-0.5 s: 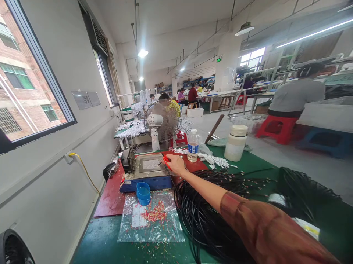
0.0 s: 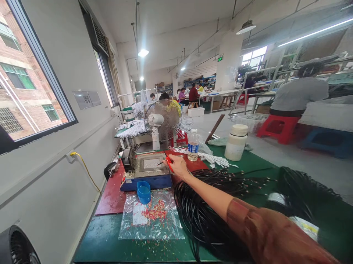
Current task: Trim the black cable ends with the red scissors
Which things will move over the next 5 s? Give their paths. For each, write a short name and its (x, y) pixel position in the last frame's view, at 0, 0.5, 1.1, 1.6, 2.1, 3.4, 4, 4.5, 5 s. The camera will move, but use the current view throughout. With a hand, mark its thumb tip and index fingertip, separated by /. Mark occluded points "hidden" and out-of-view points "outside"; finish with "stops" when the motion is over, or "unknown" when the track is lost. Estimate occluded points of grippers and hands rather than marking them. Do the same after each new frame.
red-handled scissors: (169, 163) (174, 259) outside outside outside outside outside outside outside
single black cable: (174, 183) outside outside outside outside outside outside outside outside
right hand: (165, 159)/(169, 165) (158, 254)/(159, 256) outside outside outside outside outside outside outside

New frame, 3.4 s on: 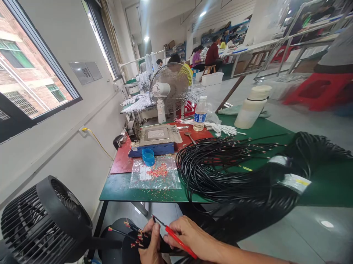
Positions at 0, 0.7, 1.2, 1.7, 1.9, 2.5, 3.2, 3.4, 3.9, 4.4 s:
red-handled scissors: (174, 236) (171, 237) (172, 237) (174, 231) (173, 216) (173, 216) (169, 229) (170, 234) (177, 223) (178, 221)
single black cable: (159, 234) (159, 230) (159, 230) (158, 231) (160, 223) (162, 224) stops
left hand: (158, 224)/(152, 218) (157, 224)/(153, 222) (157, 224)/(156, 225) (154, 223)/(153, 218) (161, 225)/(157, 220) (163, 226)/(159, 223) (165, 228)/(164, 228) (162, 226)/(162, 225) (161, 224)/(162, 230) (161, 225)/(163, 224)
right hand: (165, 237)/(176, 250) (165, 240)/(180, 247) (163, 238)/(175, 252) (166, 237)/(173, 241) (164, 219)/(164, 221) (162, 218)/(165, 222) (168, 222)/(171, 227) (170, 231)/(172, 233) (177, 223)/(177, 217) (178, 218)/(180, 218)

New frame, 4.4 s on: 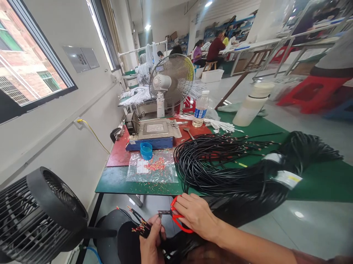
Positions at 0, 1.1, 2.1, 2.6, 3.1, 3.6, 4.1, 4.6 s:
red-handled scissors: (175, 213) (181, 209) (173, 206) (174, 207) (172, 210) (171, 231) (173, 225) (174, 228)
bundle of black cables: (144, 228) (147, 229) (147, 226) (147, 226) (145, 226) (143, 226) (140, 225) (137, 227)
single black cable: (160, 217) (164, 219) (162, 218) (162, 220) (159, 221) (157, 223) (157, 224) (159, 227)
left hand: (158, 217)/(160, 215) (163, 219)/(163, 219) (160, 217)/(164, 224) (158, 216)/(164, 227) unknown
right hand: (175, 210)/(177, 210) (183, 207)/(187, 207) (163, 212)/(165, 216) (166, 209)/(167, 214) (165, 213)/(166, 217) (165, 237)/(169, 241) (166, 234)/(168, 236) (168, 235)/(169, 237)

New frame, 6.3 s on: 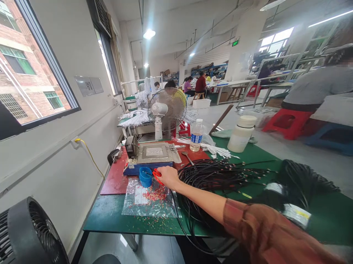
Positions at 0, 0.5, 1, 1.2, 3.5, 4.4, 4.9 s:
red-handled scissors: (157, 175) (157, 174) (171, 225) (173, 247) (194, 154) (176, 259) outside
single black cable: (175, 205) (174, 203) (175, 249) (152, 254) (193, 181) outside outside
right hand: (156, 175)/(159, 177) (156, 174)/(159, 176) (160, 233)/(167, 238) (161, 260)/outside (191, 154)/(193, 157) outside outside

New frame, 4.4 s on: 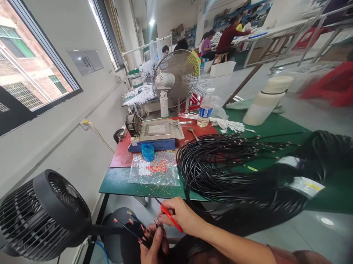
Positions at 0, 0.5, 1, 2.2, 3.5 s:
red-handled scissors: (168, 214) (175, 227) (176, 227) (168, 216) (168, 217)
bundle of black cables: (145, 238) (140, 234) stops
left hand: (160, 226)/(162, 234) (153, 221)/(154, 223) (158, 220)/(156, 219) (157, 225)/(160, 229) (155, 223)/(160, 233)
right hand: (159, 219)/(161, 222) (170, 242)/(181, 236) (169, 234)/(188, 233) (156, 216)/(166, 231) (158, 215)/(164, 231)

